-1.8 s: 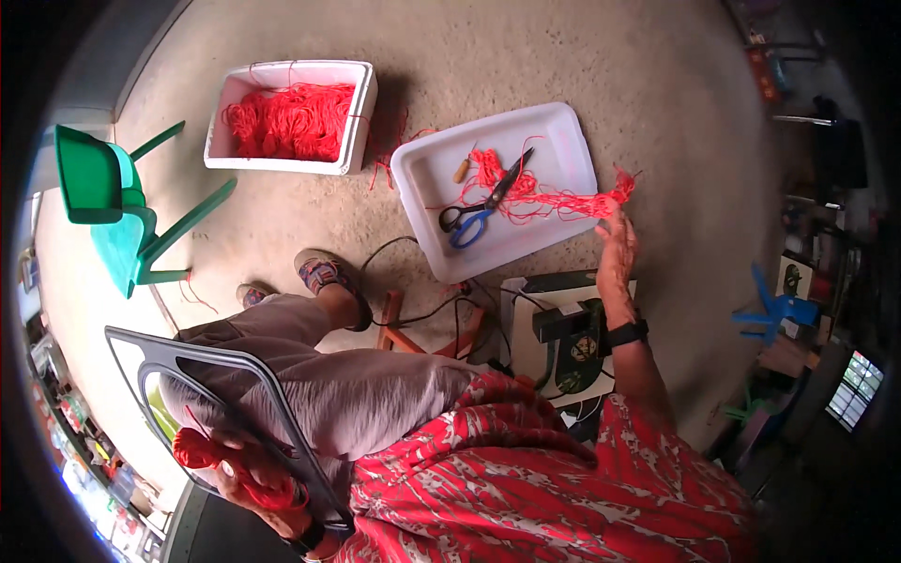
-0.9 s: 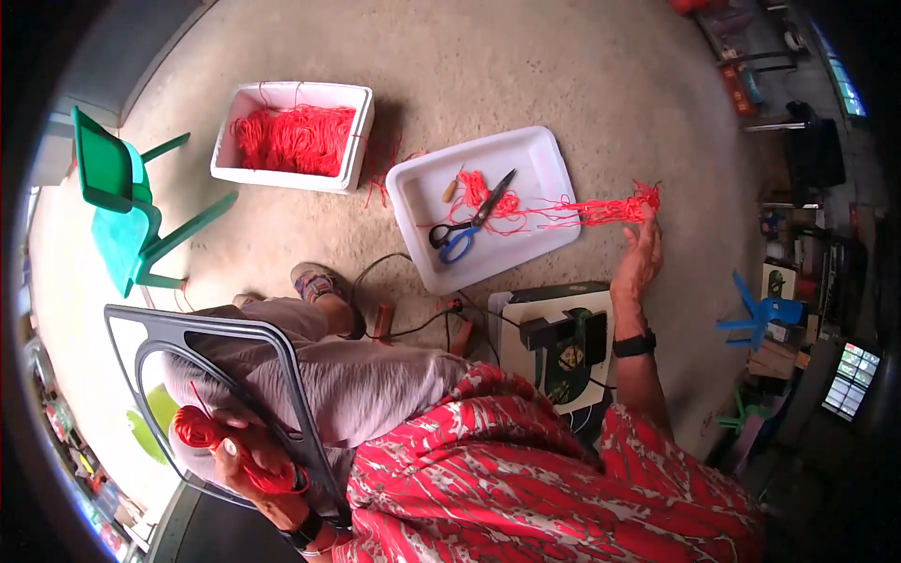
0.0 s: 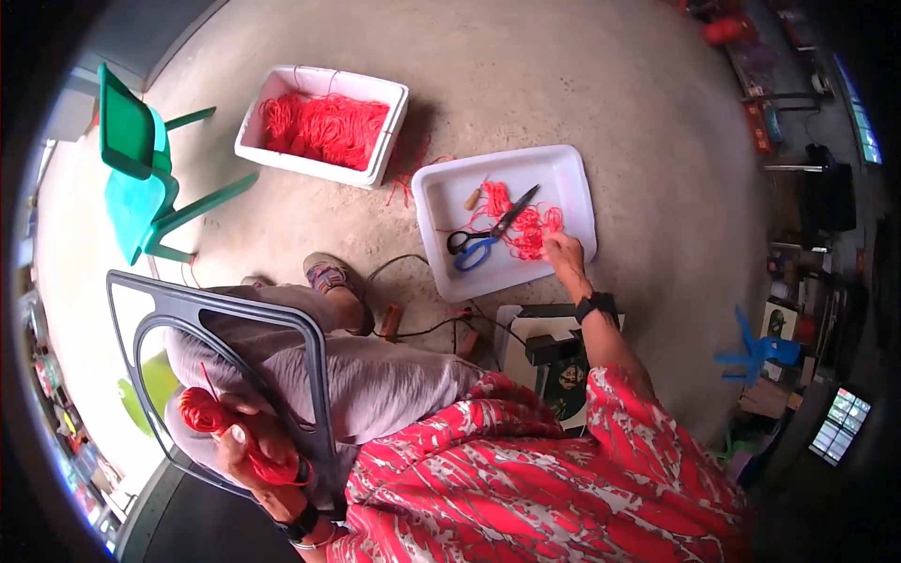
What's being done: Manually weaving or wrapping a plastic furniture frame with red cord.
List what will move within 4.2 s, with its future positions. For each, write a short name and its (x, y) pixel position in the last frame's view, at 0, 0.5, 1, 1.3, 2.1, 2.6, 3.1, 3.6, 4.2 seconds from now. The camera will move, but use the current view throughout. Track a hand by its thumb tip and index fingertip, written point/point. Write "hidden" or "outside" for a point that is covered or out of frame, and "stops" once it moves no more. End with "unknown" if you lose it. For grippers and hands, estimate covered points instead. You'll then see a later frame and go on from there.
red cord bundle: (229, 429) (228, 445) (227, 439) (228, 435) (294, 425) (272, 431) (296, 420) (334, 415) (360, 436)
small hank of red cord: (496, 198) (496, 198) (504, 211) (490, 226) (305, 407) (291, 418) (298, 392) (343, 392) (395, 442)
left hand: (229, 427)/(241, 407) (243, 441)/(258, 421) (244, 421)/(257, 403) (239, 434)/(246, 423) (309, 423)/(299, 398) (290, 428)/(286, 414) (317, 423)/(301, 407) (356, 416)/(340, 404) (386, 447)/(373, 433)
right hand: (544, 241)/(541, 238) (495, 208)/(496, 200) (505, 209)/(502, 212) (529, 220)/(507, 225) (332, 417)/(319, 400) (317, 415)/(303, 408) (317, 420)/(301, 413) (364, 397)/(363, 390) (465, 294)/(466, 291)

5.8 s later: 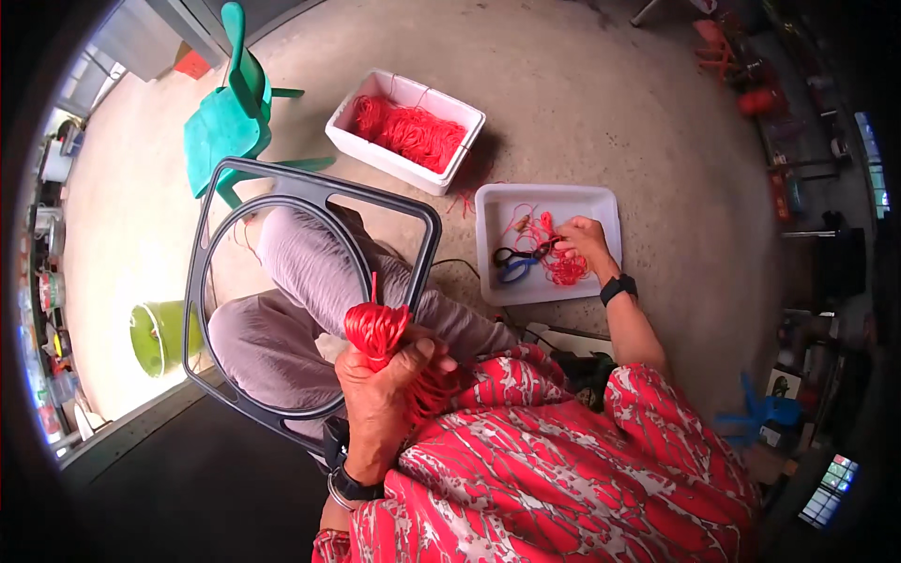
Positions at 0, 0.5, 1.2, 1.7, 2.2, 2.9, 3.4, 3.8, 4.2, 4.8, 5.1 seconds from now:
red cord bundle: (391, 352) (353, 349) (383, 348) (371, 356) (357, 352) (351, 355) (354, 356) (351, 352) (360, 353) (354, 345) (372, 350)
left hand: (424, 344)/(426, 339) (390, 339)/(389, 335) (421, 345)/(413, 328) (405, 357)/(398, 337) (386, 348)/(392, 346) (380, 341)/(381, 339) (377, 345)/(382, 344) (373, 342)/(377, 338) (391, 349)/(393, 354) (371, 352)/(366, 336) (383, 358)/(364, 356)
right hand: (561, 226)/(561, 229) (563, 226)/(564, 227) (433, 328)/(425, 318) (421, 340)/(405, 328) (442, 317)/(430, 321) (426, 291)/(404, 287) (405, 334)/(397, 331) (401, 341)/(399, 344) (434, 297)/(411, 335) (396, 362)/(372, 285) (397, 376)/(341, 328)

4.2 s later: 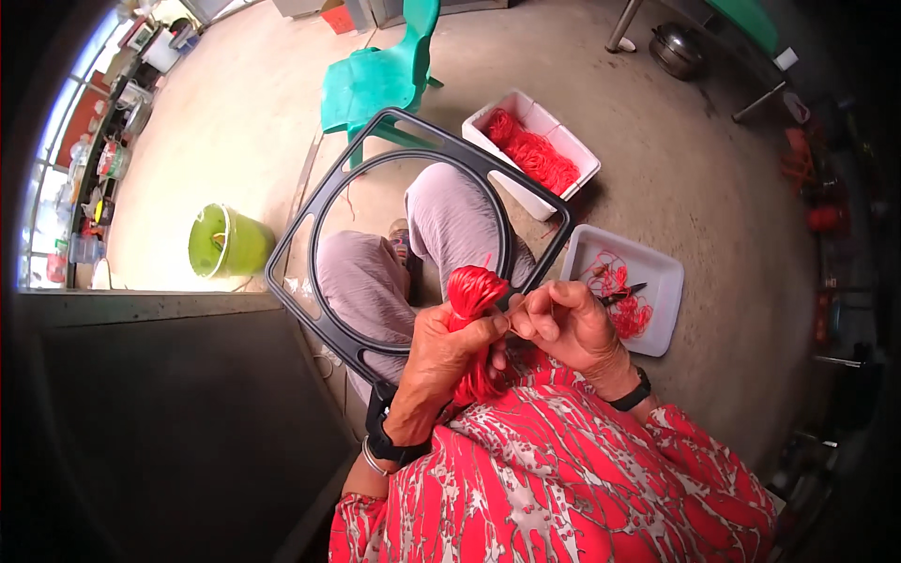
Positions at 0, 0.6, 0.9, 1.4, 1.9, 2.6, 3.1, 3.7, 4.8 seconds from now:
red cord bundle: (473, 312) (466, 305) (479, 316) (447, 304) (437, 305) (479, 324) (488, 363) (503, 379) (478, 325)
left hand: (504, 317)/(501, 323) (480, 317)/(480, 301) (478, 329)/(463, 321) (470, 317)/(469, 291) (451, 310)/(451, 279) (485, 346)/(471, 289) (492, 361)/(480, 335) (501, 369)/(499, 355) (485, 314)/(484, 298)
right hand: (558, 286)/(529, 310) (508, 328)/(510, 259) (494, 344)/(471, 283) (484, 333)/(491, 328) (516, 336)/(508, 337) (526, 274)/(519, 295) (496, 316)/(491, 326) (497, 348)/(495, 355) (527, 328)/(513, 333)

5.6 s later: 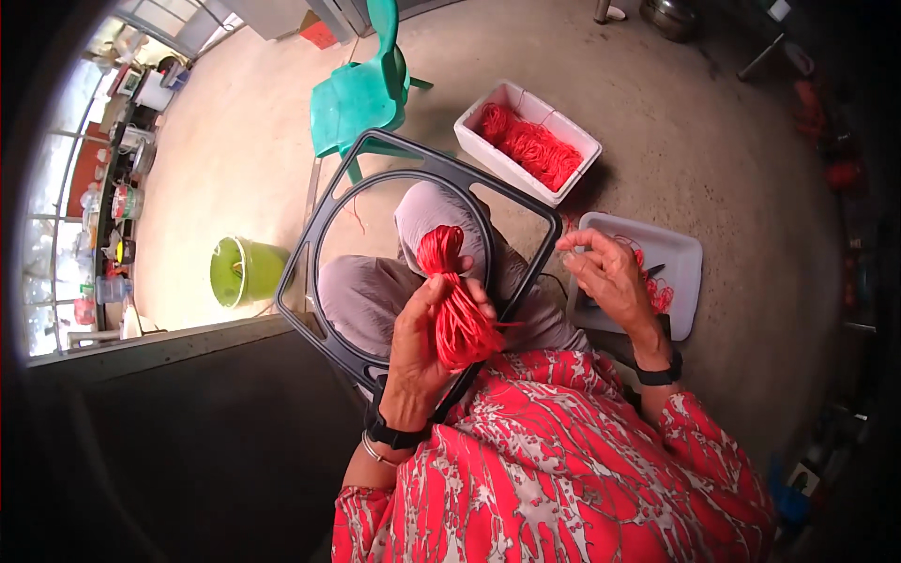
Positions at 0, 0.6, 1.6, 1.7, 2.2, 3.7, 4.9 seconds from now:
red cord bundle: (453, 296) (533, 260) (675, 258) (660, 270) (610, 263) (505, 161) hidden
red cord bundle: (496, 122) (496, 122) (496, 122) (496, 122) (496, 122) (496, 122) (504, 297)
left hand: (432, 275)/(471, 259) (534, 251)/(540, 238) (396, 252)/(405, 247) (397, 261)/(404, 257) (399, 264)/(408, 265) (356, 242)/(358, 244) (491, 312)/(530, 239)
right hand: (569, 257)/(564, 253) (541, 284)/(540, 268) (684, 260)/(682, 266) (667, 272)/(665, 277) (616, 266)/(617, 269) (497, 147)/(507, 159) (535, 310)/(515, 319)

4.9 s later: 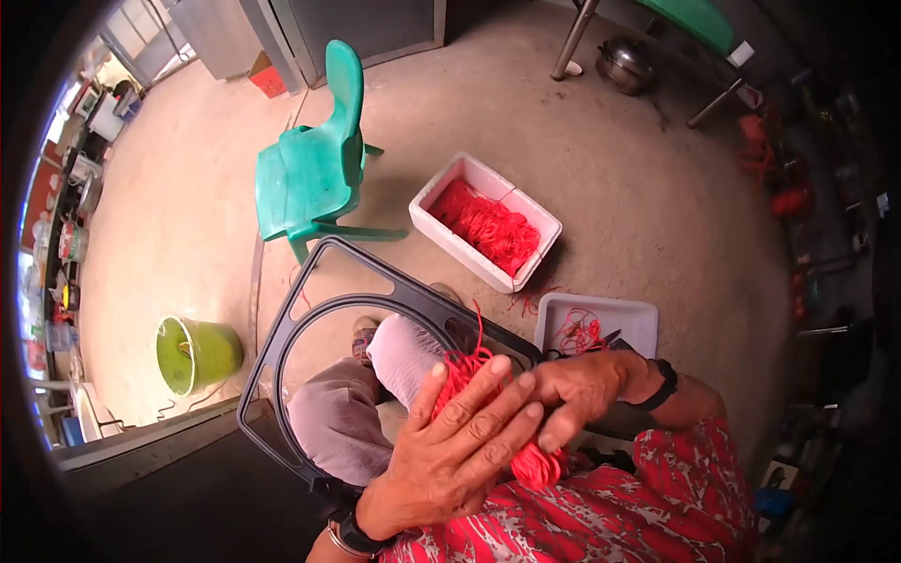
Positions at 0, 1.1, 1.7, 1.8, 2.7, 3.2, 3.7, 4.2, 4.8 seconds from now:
red cord bundle: (493, 419) (326, 382) (392, 375) (396, 369) (411, 381) (415, 392) (400, 395) (471, 421) (472, 438)
left hand: (500, 460)/(537, 404) (284, 390)/(318, 362) (394, 428)/(378, 398) (402, 423)/(384, 399) (398, 444)/(388, 393) (390, 449)/(397, 408) (354, 437)/(375, 413) (450, 490)/(450, 443) (464, 464)/(460, 457)
right hand: (536, 450)/(513, 449) (581, 338)/(549, 336) (440, 415)/(402, 359) (430, 421)/(384, 369) (431, 420)/(416, 400) (465, 444)/(462, 437) (470, 423)/(475, 427) (460, 386)/(457, 405) (460, 431)/(461, 433)

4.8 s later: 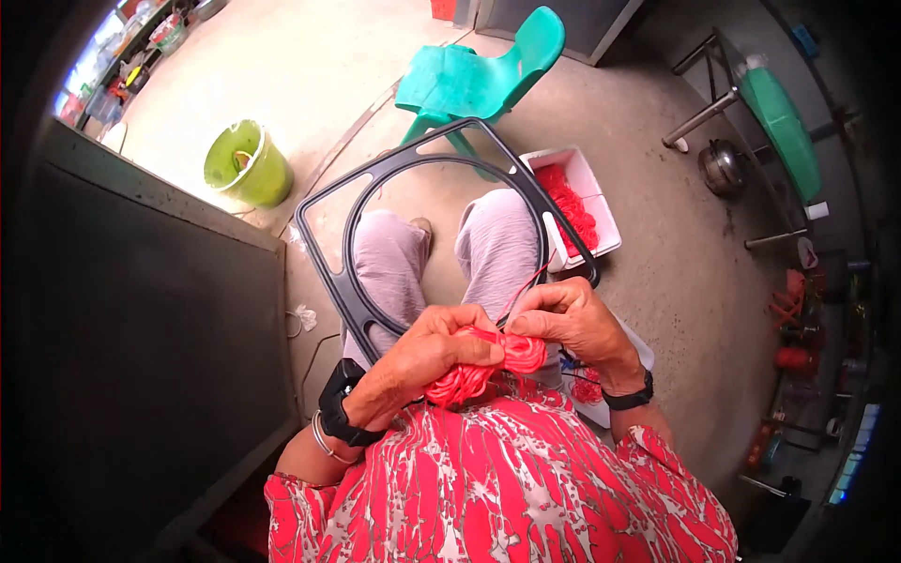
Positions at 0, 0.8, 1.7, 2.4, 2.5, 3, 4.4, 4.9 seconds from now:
black plastic frame: (443, 253) (443, 253) (443, 253) (443, 253) (443, 253) (443, 253) (429, 247) (410, 287)
red cord bundle: (483, 363) (470, 300) (459, 284) (521, 270) (538, 254) (652, 235) (626, 328) (568, 315)
left hand: (502, 353)/(499, 346) (460, 272)/(469, 271) (458, 272)/(455, 254) (457, 258)/(505, 266) (459, 257)/(509, 264) (444, 316)/(455, 314) (499, 307)/(486, 314) (462, 297)/(459, 296)
right hand: (514, 319)/(509, 326) (522, 311)/(524, 296) (507, 334)/(503, 302) (555, 261)/(527, 227) (580, 245)/(547, 212) (692, 214)/(663, 201) (614, 310)/(613, 311) (550, 305)/(551, 308)

